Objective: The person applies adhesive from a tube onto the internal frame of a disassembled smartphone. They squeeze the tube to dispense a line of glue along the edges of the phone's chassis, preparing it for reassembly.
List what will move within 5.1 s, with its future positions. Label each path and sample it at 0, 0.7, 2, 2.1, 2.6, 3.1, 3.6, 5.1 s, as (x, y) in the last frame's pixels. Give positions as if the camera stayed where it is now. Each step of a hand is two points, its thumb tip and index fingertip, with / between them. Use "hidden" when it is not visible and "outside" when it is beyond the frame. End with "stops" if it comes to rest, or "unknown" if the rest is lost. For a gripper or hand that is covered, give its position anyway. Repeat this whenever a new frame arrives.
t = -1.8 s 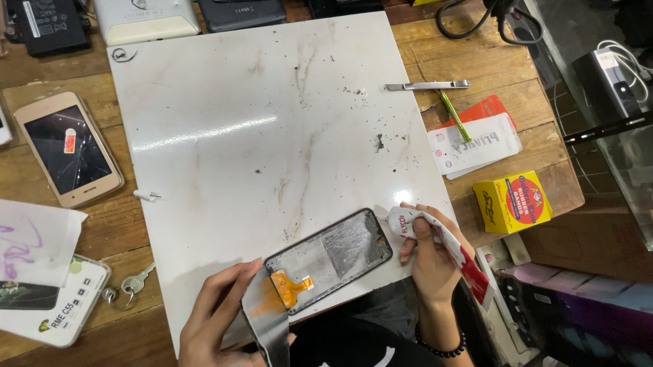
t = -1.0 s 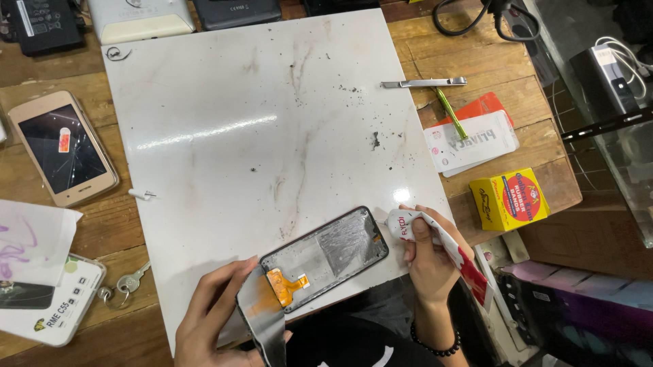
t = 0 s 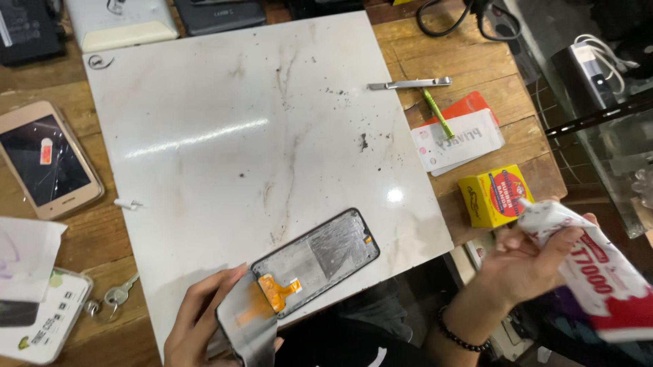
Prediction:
red and white glue tube: (590, 263) (530, 250) (457, 249) (454, 248) (452, 250) (449, 256) (447, 258) (554, 231)
right hand: (579, 240)/(583, 216) (496, 224)/(503, 225) (415, 230)/(411, 221) (414, 231)/(409, 224) (415, 230)/(407, 223) (412, 231)/(405, 224) (413, 234)/(411, 225) (522, 212)/(499, 191)

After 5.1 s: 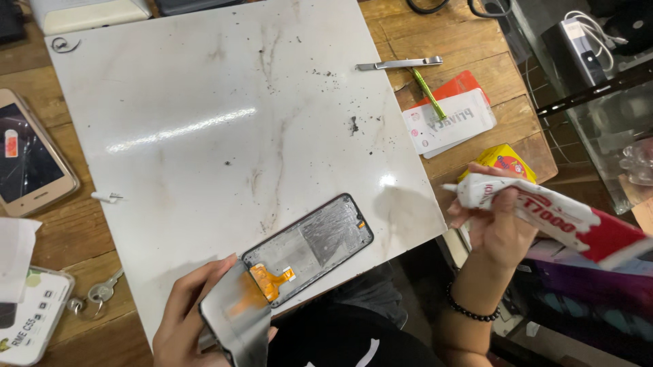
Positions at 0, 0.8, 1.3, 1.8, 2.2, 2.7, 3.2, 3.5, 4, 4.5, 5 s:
red and white glue tube: (546, 212) (433, 225) (429, 222) (428, 223) (432, 225) (433, 225) (434, 225) (435, 225) (435, 229) stops
left hand: (275, 323)/(234, 263) (273, 331)/(235, 259) (274, 331)/(234, 262) (274, 333)/(234, 260) (272, 334)/(231, 260) (274, 333)/(231, 260) (274, 332)/(231, 261) (272, 333)/(228, 259) stops
right hand: (514, 194)/(491, 172) (382, 206)/(380, 200) (381, 205)/(378, 200) (381, 207)/(377, 200) (384, 206)/(380, 201) (384, 208)/(380, 203) (385, 208)/(380, 204) (385, 208)/(381, 205) (387, 210)/(381, 207) (387, 214)/(383, 210) (385, 216)/(381, 213)

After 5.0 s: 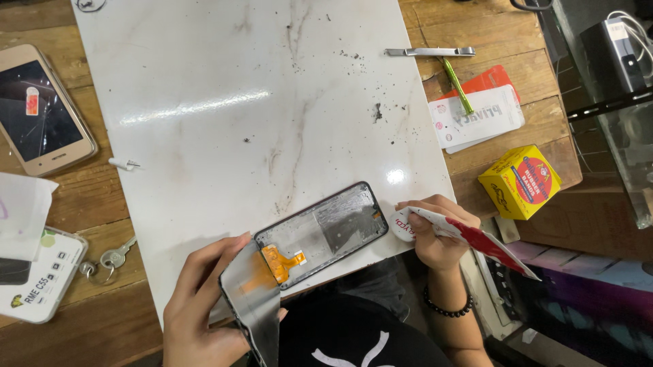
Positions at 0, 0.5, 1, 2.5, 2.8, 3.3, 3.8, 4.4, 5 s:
red and white glue tube: (461, 231) (428, 209) (346, 227) (349, 230) (351, 233) (352, 238) (353, 234) (496, 205) (517, 227)
phone display panel with orange flex cable: (253, 298) (258, 300) (269, 302) (267, 300) (267, 300) (269, 300) (270, 300) (260, 298) (256, 302)
left hand: (283, 316)/(246, 240) (278, 314)/(235, 236) (276, 317)/(235, 237) (273, 316)/(233, 236) (274, 317)/(233, 237) (275, 317)/(235, 236) stops
right hand: (410, 209)/(404, 205) (379, 235)/(373, 225) (311, 256)/(313, 247) (313, 252)/(314, 245) (314, 252)/(314, 244) (312, 255)/(313, 244) (315, 254)/(314, 243) (553, 207)/(487, 172) (637, 233)/(548, 227)

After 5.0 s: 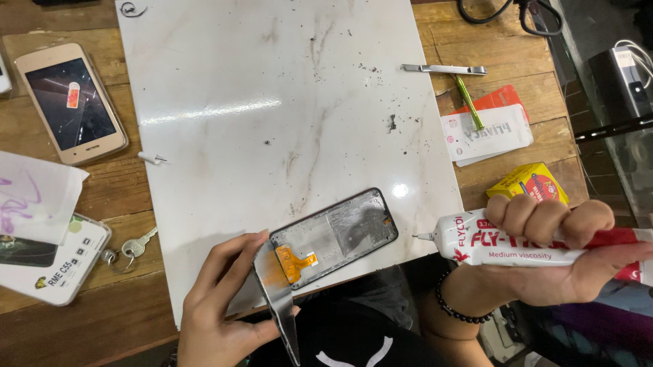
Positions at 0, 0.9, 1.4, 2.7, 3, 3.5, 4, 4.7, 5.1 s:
red and white glue tube: (536, 241) (554, 218) (566, 179) (359, 214) stops
phone display panel with orange flex cable: (278, 296) (280, 295) (278, 293) (292, 293) stops
right hand: outside/(567, 242) outside/(591, 229) (631, 193)/(590, 191) (340, 222)/(330, 197) (336, 225)/(326, 200) (335, 224)/(325, 201) (334, 227)/(326, 205) stops

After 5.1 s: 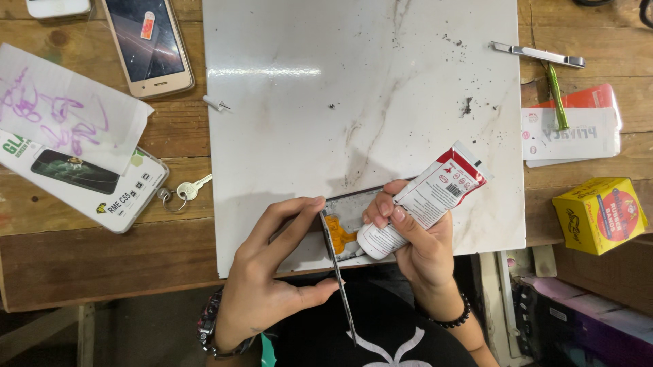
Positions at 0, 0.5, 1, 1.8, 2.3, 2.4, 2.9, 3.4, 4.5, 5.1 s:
red and white glue tube: (421, 203) (423, 202) (428, 203) (435, 203) (438, 210) (438, 209) (436, 214) (435, 212) (424, 214) (428, 213)
right hand: (395, 210)/(389, 187) (397, 210)/(393, 189) (396, 210)/(392, 188) (398, 209)/(394, 192) (398, 213)/(393, 197) (399, 215)/(394, 199) (429, 202)/(403, 212) (437, 199)/(409, 212) (423, 200)/(397, 214) (428, 200)/(402, 217)

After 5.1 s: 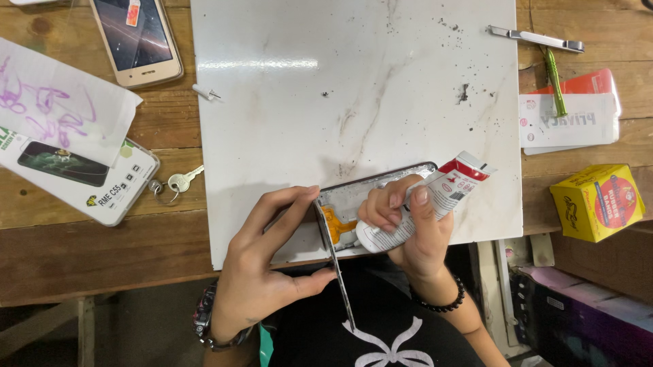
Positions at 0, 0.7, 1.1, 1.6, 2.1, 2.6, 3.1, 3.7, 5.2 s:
red and white glue tube: (423, 203) (425, 203) (427, 203) (430, 204) (432, 203) (434, 205) (439, 204) (447, 202) (477, 194)
right hand: (424, 190)/(397, 208) (426, 189)/(401, 209) (428, 189)/(405, 212) (427, 192)/(407, 215) (427, 190)/(409, 215) (423, 195)/(409, 217) (426, 195)/(415, 217) (433, 191)/(423, 214) (482, 178)/(465, 206)

